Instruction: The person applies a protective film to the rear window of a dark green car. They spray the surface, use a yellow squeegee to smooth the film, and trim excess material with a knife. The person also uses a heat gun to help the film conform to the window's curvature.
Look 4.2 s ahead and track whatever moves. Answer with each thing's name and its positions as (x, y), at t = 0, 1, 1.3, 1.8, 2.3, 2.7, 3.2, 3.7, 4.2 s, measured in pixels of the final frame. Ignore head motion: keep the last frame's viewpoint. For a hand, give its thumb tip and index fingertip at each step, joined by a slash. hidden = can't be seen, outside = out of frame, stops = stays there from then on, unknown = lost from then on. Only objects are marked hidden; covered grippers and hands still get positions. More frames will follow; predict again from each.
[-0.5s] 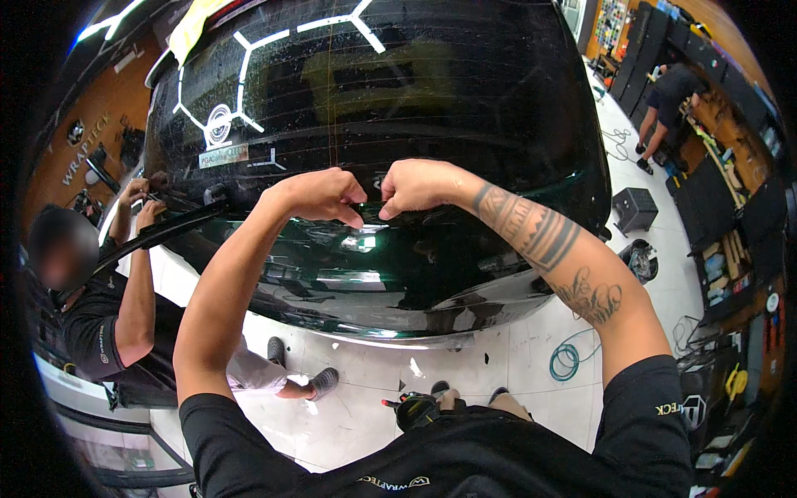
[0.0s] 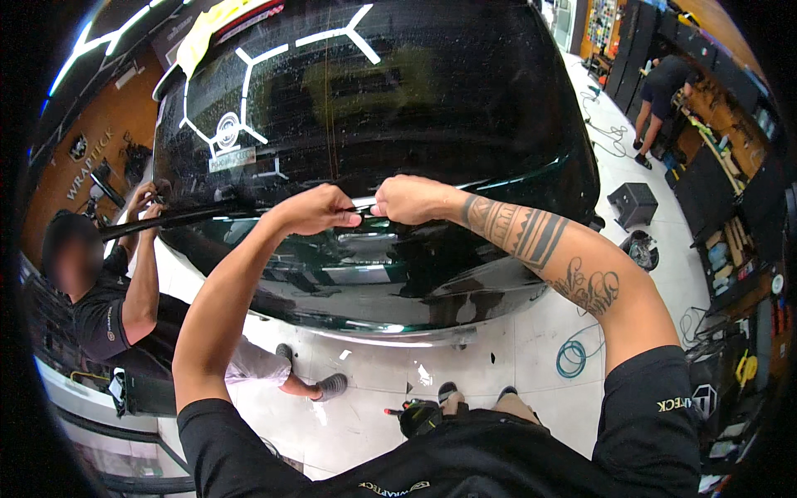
clear protective film: (367, 213) (371, 206) (406, 204) (429, 199) (428, 200) (410, 209) (408, 220) (407, 203) (393, 201)
left hand: (364, 224)/(335, 225) (368, 201)/(352, 200) (396, 212)/(382, 201) (430, 202)/(417, 201) (418, 209)/(395, 203) (398, 241)/(378, 221) (391, 253)/(395, 247) (404, 222)/(374, 214) (413, 205)/(394, 203)
right hand: (371, 213)/(389, 216) (377, 211)/(402, 200) (419, 209)/(426, 195) (427, 198)/(440, 195) (432, 200)/(451, 197) (420, 215)/(428, 212) (420, 225)/(427, 228) (412, 208)/(429, 207) (411, 206)/(427, 196)

